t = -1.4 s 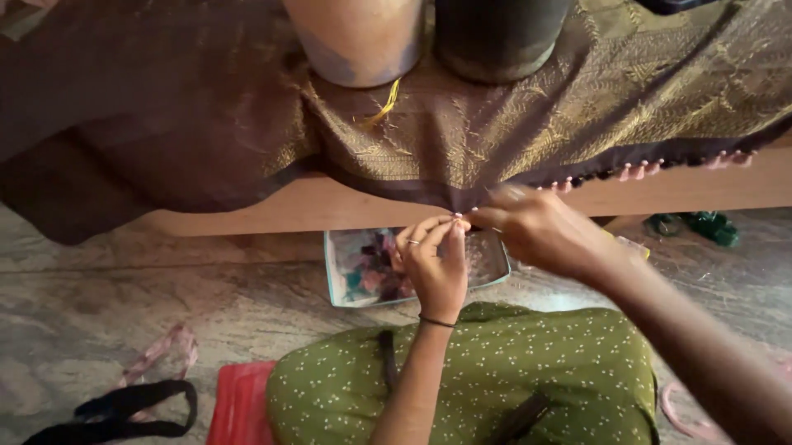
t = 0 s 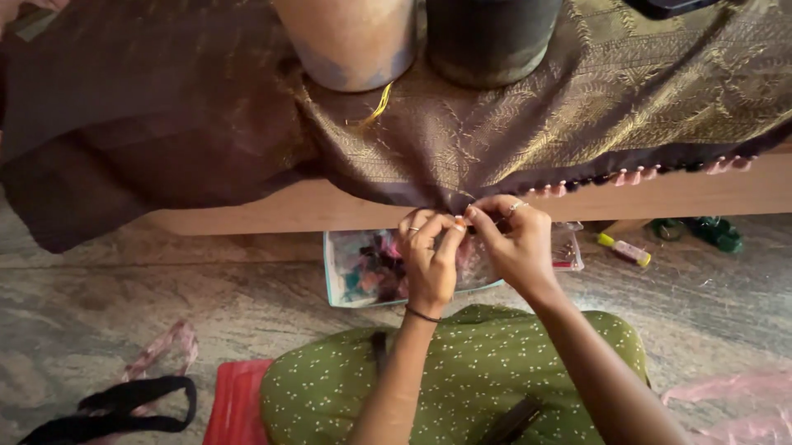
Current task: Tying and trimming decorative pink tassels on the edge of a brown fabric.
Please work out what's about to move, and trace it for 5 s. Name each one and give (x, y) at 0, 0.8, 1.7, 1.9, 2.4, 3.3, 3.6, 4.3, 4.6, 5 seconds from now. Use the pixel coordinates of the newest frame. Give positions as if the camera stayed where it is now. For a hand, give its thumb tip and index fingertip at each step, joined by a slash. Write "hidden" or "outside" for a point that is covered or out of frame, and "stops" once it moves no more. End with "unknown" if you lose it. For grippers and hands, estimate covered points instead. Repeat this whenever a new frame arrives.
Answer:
pink thread bundle with needle: (462, 230) (461, 236) (458, 236) (459, 239) (467, 245) (466, 231) (458, 240) (479, 223) (449, 207) (492, 209)
left hand: (460, 225)/(460, 229) (449, 216)/(448, 213) (451, 220)/(453, 218) (444, 211)/(445, 211) (470, 217)/(470, 214) (455, 208)/(454, 208) (456, 214)/(455, 212) (475, 198)/(474, 222) (437, 195)/(448, 202) (480, 206)/(459, 207)
right hand: (474, 214)/(473, 212) (472, 224)/(471, 222) (465, 229)/(469, 216) (473, 229)/(473, 225) (483, 222)/(481, 220) (476, 217)/(478, 211) (468, 224)/(470, 220) (496, 192)/(492, 197) (529, 210)/(529, 212) outside

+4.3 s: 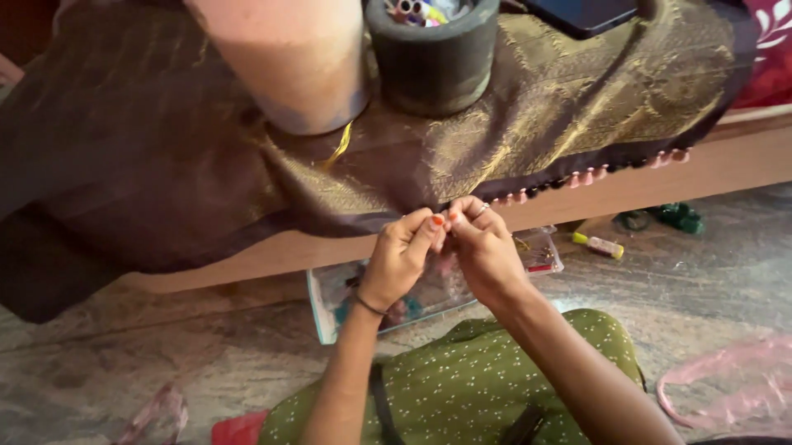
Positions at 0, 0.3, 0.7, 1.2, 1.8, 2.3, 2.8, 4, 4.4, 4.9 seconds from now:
pink thread bundle with needle: (442, 242) (412, 230) (455, 227) (429, 229) (431, 249) (428, 244) (443, 244) (436, 239) (428, 252) (432, 249)
gold thread strand: hidden hidden hidden hidden hidden hidden (431, 230) (422, 254) (424, 251) (431, 237)
left hand: (435, 219)/(437, 242) (400, 220)/(412, 225) (443, 225)/(424, 228) (430, 228)/(417, 226) (425, 248)/(426, 242) (428, 246)/(423, 236) (413, 230)/(413, 229) (408, 237)/(429, 254) (412, 243)/(416, 246) (429, 247)/(434, 241)
right hand: (453, 211)/(450, 216) (487, 225)/(487, 227) outside outside (453, 244)/(440, 227) (441, 234)/(443, 225) (448, 232)/(452, 230) (442, 248)/(445, 246) (443, 243)/(446, 241) (440, 261)/(439, 253)

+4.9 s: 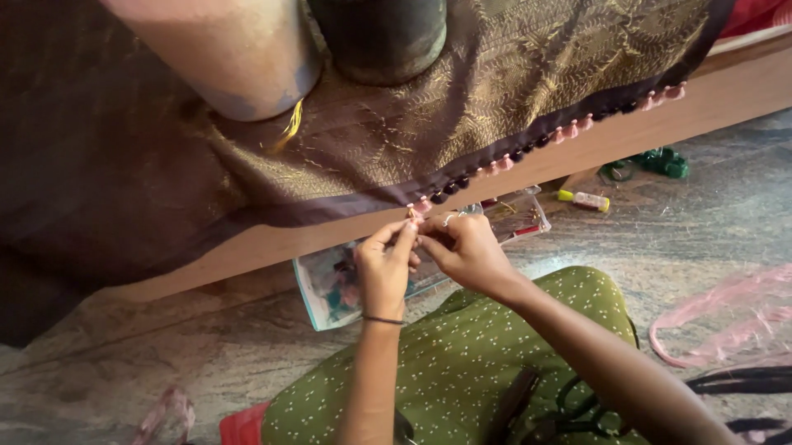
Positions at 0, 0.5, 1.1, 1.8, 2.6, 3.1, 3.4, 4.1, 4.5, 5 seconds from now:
black-handled scissors: (582, 409) (578, 403) (561, 364) (529, 292) (529, 276) (571, 253) (568, 240) (525, 241) (528, 240) (564, 288)
pink thread bundle with needle: (415, 227) (411, 221) (408, 217) (404, 224) (406, 208) (416, 231) (418, 233) (405, 257) stops
left hand: (412, 226)/(416, 219) (399, 219)/(407, 217) (404, 221)/(410, 219) (392, 226)/(398, 229) (390, 216)/(387, 216) (404, 206)/(417, 224) (411, 221)/(422, 225) (400, 241)/(416, 249) (398, 240)/(414, 243) (390, 236)/(405, 239)
right hand: (424, 238)/(423, 230) (575, 436)/(556, 423) (653, 444)/(639, 428) (574, 328)/(578, 330) (554, 303)/(566, 310) (601, 293)/(616, 284) (603, 283)/(624, 263) (548, 278)/(520, 220) (554, 278)/(555, 242) (566, 322)/(592, 309)

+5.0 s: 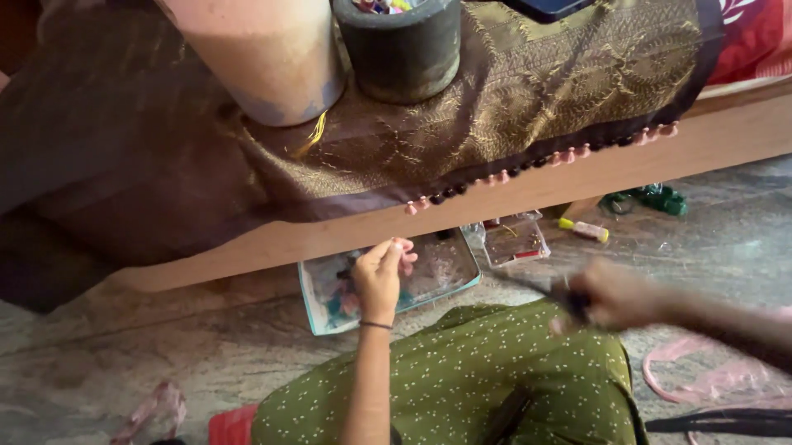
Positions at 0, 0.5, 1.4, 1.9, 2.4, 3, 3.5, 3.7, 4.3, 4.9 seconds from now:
pink thread bundle with needle: (406, 257) (406, 267) (424, 357) (424, 355) (431, 341) (436, 258) (411, 248) (412, 260) (416, 265) (404, 258)
left hand: (396, 241)/(409, 245) (391, 254)/(410, 254) (383, 257)/(375, 264) (407, 223)/(411, 218) (409, 221)/(416, 218) (410, 223)/(415, 225) (390, 227)/(391, 238) (389, 227)/(385, 246) (388, 228)/(391, 238) (395, 225)/(392, 241)
right hand: (552, 330)/(577, 320) (454, 360)/(456, 334) (454, 391)/(458, 389) (452, 384)/(455, 382) (462, 360)/(459, 343) (444, 256)/(437, 246) (409, 246)/(405, 236) (407, 245)/(406, 234) (407, 243)/(405, 235) (412, 230)/(423, 217)

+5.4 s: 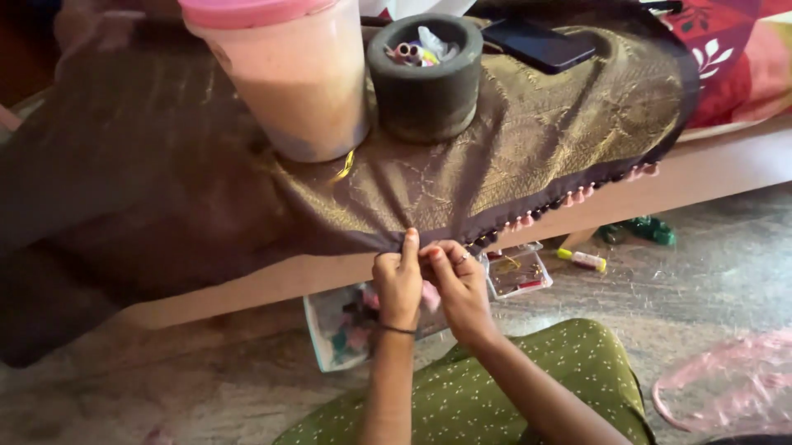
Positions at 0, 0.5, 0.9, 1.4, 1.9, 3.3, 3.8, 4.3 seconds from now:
pink thread bundle with needle: (428, 293) (424, 276) (419, 272) (415, 270) (421, 232) (419, 271) (408, 278) (411, 280)
left hand: (413, 229)/(420, 265) (407, 263)/(393, 243) (417, 259)/(426, 257) (406, 263)/(422, 254) (414, 260)/(415, 240) (410, 256)/(419, 265) stops
right hand: (436, 251)/(423, 254) (435, 256)/(428, 256) (422, 245)/(420, 240) (424, 205)/(421, 207) (442, 180)/(439, 180) (418, 272)/(410, 274) unknown

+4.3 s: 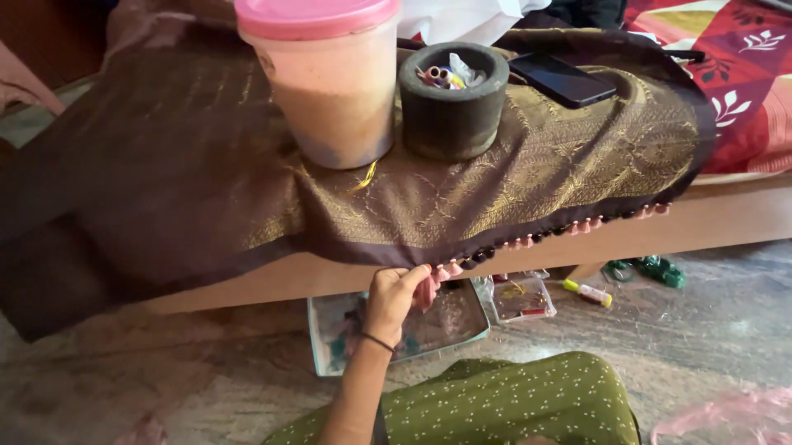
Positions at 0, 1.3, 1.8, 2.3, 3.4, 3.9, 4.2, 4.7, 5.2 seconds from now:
dark brown comb: hidden (460, 277) (478, 299) (487, 295) (493, 316) hidden hidden hidden hidden
pink thread bundle with needle: (426, 290) (426, 279) (433, 278) (433, 279) (431, 279) (432, 283) (429, 278) (429, 279) (436, 277)
left hand: (424, 268)/(434, 282) (421, 258)/(431, 270) (429, 259)/(437, 275) (432, 263)/(438, 273) (431, 260)/(440, 276) (431, 285)/(432, 282) (418, 276)/(427, 273) (428, 270)/(437, 274) (437, 268)/(437, 276)

